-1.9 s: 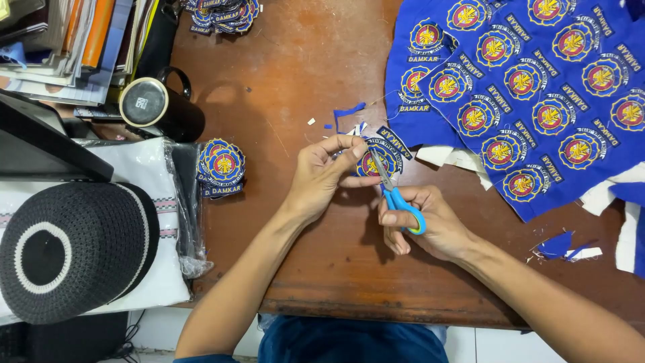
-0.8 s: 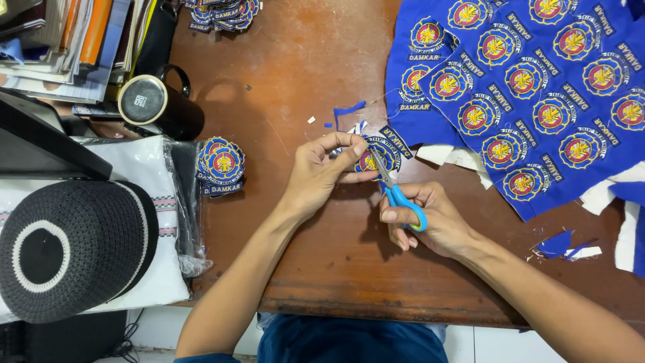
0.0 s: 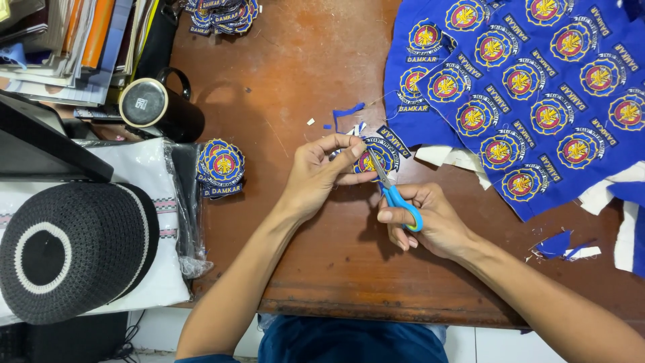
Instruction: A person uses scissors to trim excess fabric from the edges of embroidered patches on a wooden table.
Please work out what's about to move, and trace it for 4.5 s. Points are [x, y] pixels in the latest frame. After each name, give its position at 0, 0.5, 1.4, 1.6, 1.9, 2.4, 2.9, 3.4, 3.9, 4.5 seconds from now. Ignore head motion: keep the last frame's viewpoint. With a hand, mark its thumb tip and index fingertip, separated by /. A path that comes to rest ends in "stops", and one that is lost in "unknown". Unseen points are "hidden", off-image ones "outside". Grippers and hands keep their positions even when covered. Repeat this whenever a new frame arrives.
blue-handled scissors: [392, 194] [390, 194] [444, 153] [443, 155] [435, 162] [446, 152] [449, 150] [446, 155] stops
embroidered DAMKAR patch: [380, 155] [378, 156] [394, 162] [392, 164] [390, 169] [392, 162] [395, 159] [395, 162] [396, 163] [401, 162]
left hand: [365, 146]/[367, 145] [362, 146]/[364, 147] [357, 169]/[357, 169] [343, 144]/[350, 150] [382, 165]/[380, 155] [356, 142]/[356, 141] [343, 132]/[347, 139] [369, 162]/[360, 148] [366, 158]/[368, 161] [375, 159]/[383, 178]
right hand: [378, 215]/[383, 221] [377, 218]/[384, 223] [412, 160]/[433, 150] [408, 163]/[428, 152] [401, 171]/[420, 161] [410, 161]/[431, 153] [412, 160]/[434, 153] stops

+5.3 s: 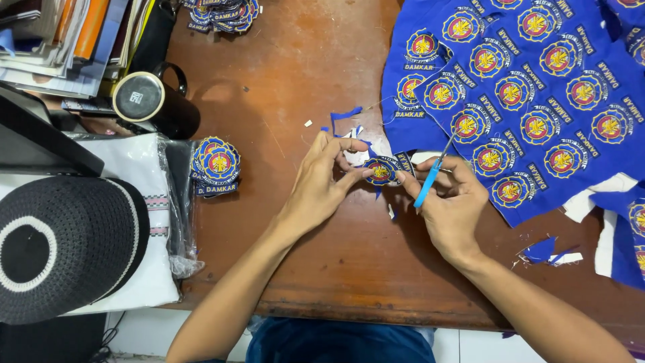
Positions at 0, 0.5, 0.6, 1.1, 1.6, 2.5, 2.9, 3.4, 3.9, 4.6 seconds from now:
blue-handled scissors: [435, 168] [438, 168] [439, 167] [435, 164] [422, 167] [385, 197] [384, 197] [382, 197] [423, 169] [431, 158]
embroidered DAMKAR patch: [386, 169] [387, 169] [387, 170] [382, 168] [375, 171] [368, 178] [367, 179] [367, 178] [367, 180] [381, 176]
left hand: [368, 172]/[364, 147] [372, 171]/[355, 170] [372, 175]/[355, 172] [371, 171]/[341, 173] [362, 167]/[334, 166] [357, 171]/[342, 167] [353, 171]/[339, 166] [354, 171]/[339, 165] [355, 174]/[337, 161] [333, 165]/[335, 167]
right hand: [401, 173]/[422, 169] [405, 171]/[424, 168] [403, 171]/[424, 168] [397, 169]/[418, 165] [387, 177]/[406, 168] [379, 216]/[378, 226] [377, 216]/[379, 224] [373, 220]/[376, 224] [390, 181]/[400, 173] [399, 170]/[417, 158]

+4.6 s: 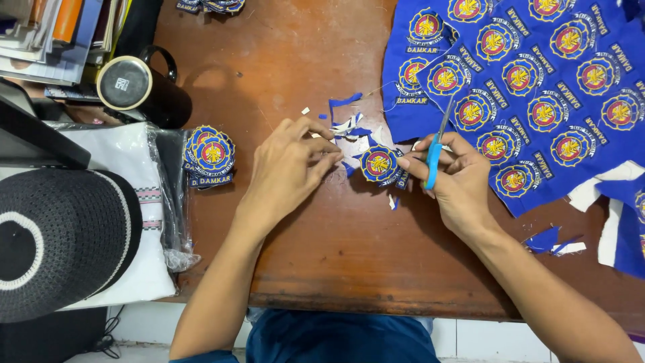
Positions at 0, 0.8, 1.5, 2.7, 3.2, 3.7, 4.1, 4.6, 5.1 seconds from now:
blue-handled scissors: [435, 147] [426, 154] [431, 159] [398, 199] [393, 190] [393, 188] [391, 186] [439, 159] [443, 144]
embroidered DAMKAR patch: [383, 166] [380, 181] [392, 184] [374, 162] [373, 161] [374, 162] [374, 161] [373, 155] [388, 154]
left hand: [333, 155]/[334, 157] [365, 173]/[372, 149] [388, 169]/[392, 157] [362, 149]/[362, 144] [363, 151]/[362, 145] [363, 152]/[364, 145] [362, 148]/[363, 142] [358, 144]/[358, 140] [344, 148]/[344, 145]
right hand: [402, 160]/[421, 148] [389, 171]/[404, 157] [395, 172]/[413, 158] [385, 237]/[391, 224] [381, 213]/[385, 218] [382, 212]/[384, 215] [379, 213]/[384, 214] [404, 169]/[417, 161] [409, 156]/[425, 146]

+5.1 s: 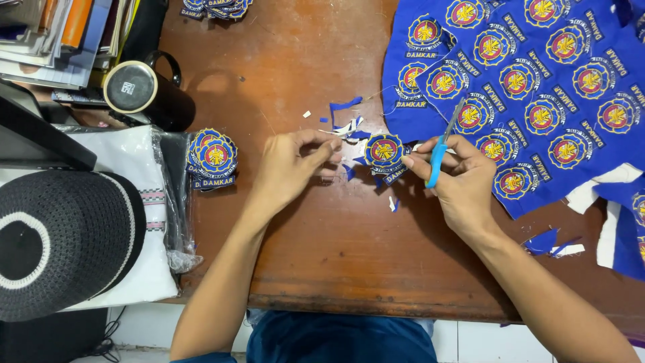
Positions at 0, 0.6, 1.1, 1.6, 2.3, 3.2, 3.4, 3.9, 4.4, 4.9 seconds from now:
blue-handled scissors: [440, 147] [427, 159] [429, 156] [423, 167] [424, 165] [417, 169] [423, 163] [409, 177] [390, 189] [389, 190]
embroidered DAMKAR patch: [386, 157] [375, 174] [388, 174] [391, 174] [392, 173] [390, 172] [391, 173] [371, 160] [365, 166] [366, 167]
left hand: [343, 151]/[343, 148] [371, 163]/[369, 134] [379, 166]/[382, 155] [382, 164]/[382, 161] [379, 165]/[378, 159] [383, 166]/[384, 161] [383, 169]/[381, 162] [360, 154]/[358, 148] [357, 156]/[354, 154] [357, 157]/[355, 156]
right hand: [406, 158]/[423, 149] [393, 172]/[407, 161] [394, 173]/[409, 158] [389, 176]/[404, 163] [392, 174]/[407, 161] [389, 175]/[402, 164] [393, 174]/[408, 162] [383, 207]/[394, 194] [381, 221]/[385, 219] [381, 220]/[384, 215]

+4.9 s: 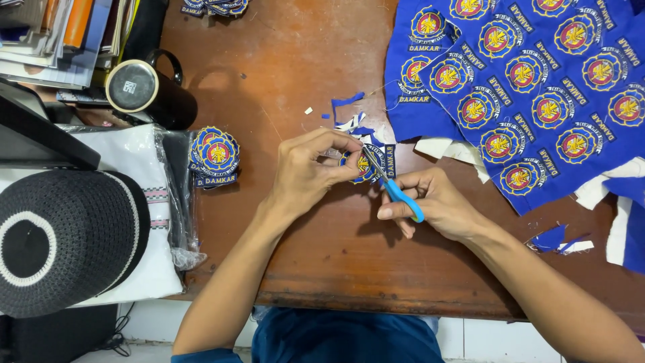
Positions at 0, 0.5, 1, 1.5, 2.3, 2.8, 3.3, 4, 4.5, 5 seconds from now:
blue-handled scissors: [391, 187] [391, 186] [391, 188] [391, 188] [395, 185] [394, 184] [394, 184] [446, 145] [445, 145] [440, 146]
embroidered DAMKAR patch: [367, 164] [367, 164] [366, 166] [365, 167] [375, 153] [379, 150] [379, 150] [393, 157] [395, 156] [380, 153]
left hand: [359, 154]/[356, 153] [361, 158]/[356, 151] [357, 161]/[352, 151] [358, 162]/[354, 150] [360, 145]/[359, 138] [364, 147]/[360, 138] [364, 145]/[360, 136] [373, 151]/[371, 145] [337, 164]/[343, 143] [366, 148]/[365, 131]
right hand: [383, 217]/[386, 212] [380, 220]/[384, 209] [380, 221]/[386, 210] [379, 219]/[385, 211] [388, 205]/[393, 216] [387, 202]/[387, 214] [384, 205]/[385, 213] [408, 155]/[428, 143] [408, 155]/[430, 144] [402, 158]/[418, 148]

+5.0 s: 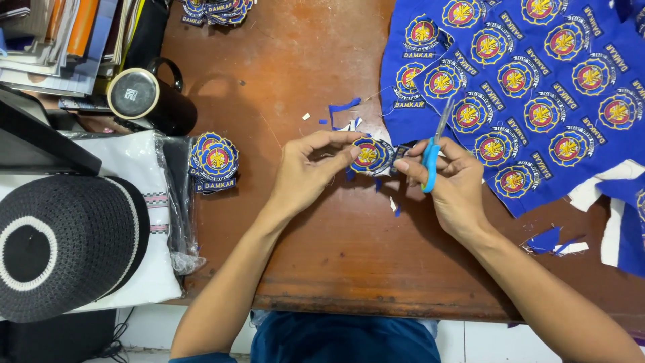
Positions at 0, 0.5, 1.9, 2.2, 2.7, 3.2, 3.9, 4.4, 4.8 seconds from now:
blue-handled scissors: [433, 149] [421, 158] [424, 161] [429, 158] [440, 146] [438, 146] [422, 160] [426, 158] [437, 151]
embroidered DAMKAR patch: [375, 156] [373, 186] [380, 182] [381, 172] [384, 165] [376, 172] [371, 183] [373, 187] [370, 182]
left hand: [362, 152]/[361, 136] [371, 171]/[371, 157] [380, 168]/[380, 167] [374, 170]/[374, 165] [331, 174]/[326, 146] [369, 173]/[371, 146] [377, 178]/[377, 165] [379, 181]/[378, 169] [379, 175]/[378, 163]
right hand: [397, 161]/[412, 152] [389, 178]/[401, 162] [391, 175]/[408, 159] [396, 166]/[413, 152] [400, 161]/[418, 145] [403, 160]/[412, 151] [390, 180]/[401, 164] [391, 180]/[402, 164] [399, 165]/[407, 158]

